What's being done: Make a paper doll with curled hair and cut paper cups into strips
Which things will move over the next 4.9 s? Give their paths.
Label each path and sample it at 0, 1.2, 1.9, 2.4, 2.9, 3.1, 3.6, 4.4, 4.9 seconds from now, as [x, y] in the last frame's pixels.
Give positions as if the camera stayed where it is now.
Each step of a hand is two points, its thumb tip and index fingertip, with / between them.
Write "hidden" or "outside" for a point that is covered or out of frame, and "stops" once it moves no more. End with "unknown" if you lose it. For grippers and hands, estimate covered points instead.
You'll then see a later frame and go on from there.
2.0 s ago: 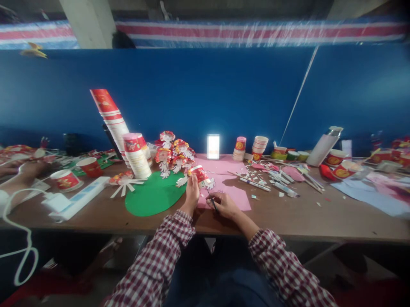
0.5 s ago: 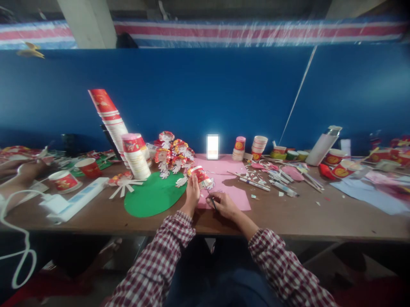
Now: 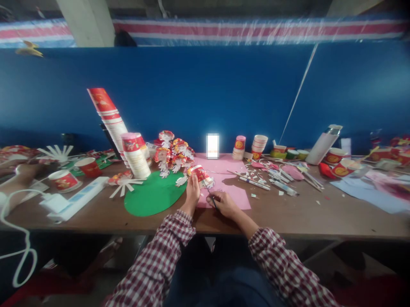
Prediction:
red and white paper cup: [200, 176] [205, 177] [207, 178] [210, 179] [202, 176] [197, 175] [195, 174] [190, 174] [190, 174]
left hand: [195, 174]/[199, 178] [201, 176]/[197, 169] [204, 178]/[199, 170] [206, 179]/[201, 171] [199, 174]/[196, 171] [195, 173]/[197, 175] [190, 173]/[193, 172] [182, 172]/[187, 171] [181, 172]/[190, 169]

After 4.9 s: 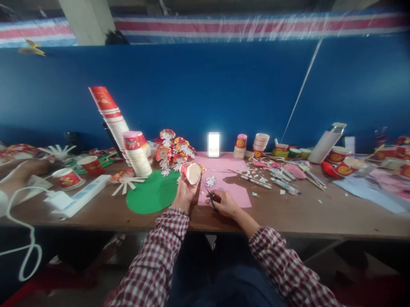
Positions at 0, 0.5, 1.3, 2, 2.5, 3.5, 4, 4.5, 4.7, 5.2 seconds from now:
red and white paper cup: [191, 172] [193, 174] [198, 174] [201, 174] [201, 175] [202, 175] [204, 176] [206, 177] stops
left hand: [182, 171]/[191, 167] [184, 169]/[191, 168] [193, 170]/[198, 168] [197, 171]/[201, 170] stops

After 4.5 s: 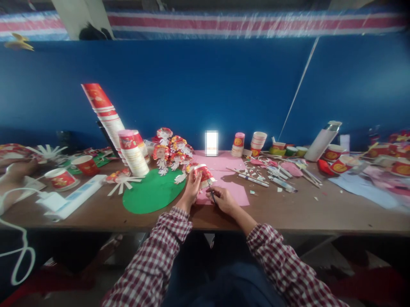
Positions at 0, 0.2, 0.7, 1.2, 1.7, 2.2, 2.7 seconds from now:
red and white paper cup: [204, 176] [206, 176] [207, 177] [207, 178] [202, 174] [192, 173] [194, 172]
left hand: [201, 173]/[199, 168] [204, 174]/[201, 169] [204, 174]/[203, 169] [205, 174]/[203, 169] [198, 171]/[198, 169] [183, 168]/[193, 167] [186, 168]/[193, 166]

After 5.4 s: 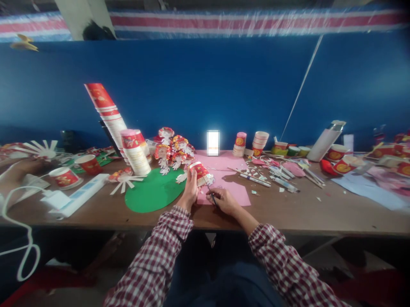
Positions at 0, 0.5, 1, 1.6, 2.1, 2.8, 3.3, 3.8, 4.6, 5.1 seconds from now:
red and white paper cup: [200, 173] [203, 175] [204, 175] [206, 176] [208, 177] [202, 174] [197, 171] [194, 172] [189, 173] [189, 172]
left hand: [195, 169]/[194, 165] [199, 171]/[196, 165] [201, 172]/[197, 166] [203, 173]/[199, 167] [205, 175]/[201, 168] unknown

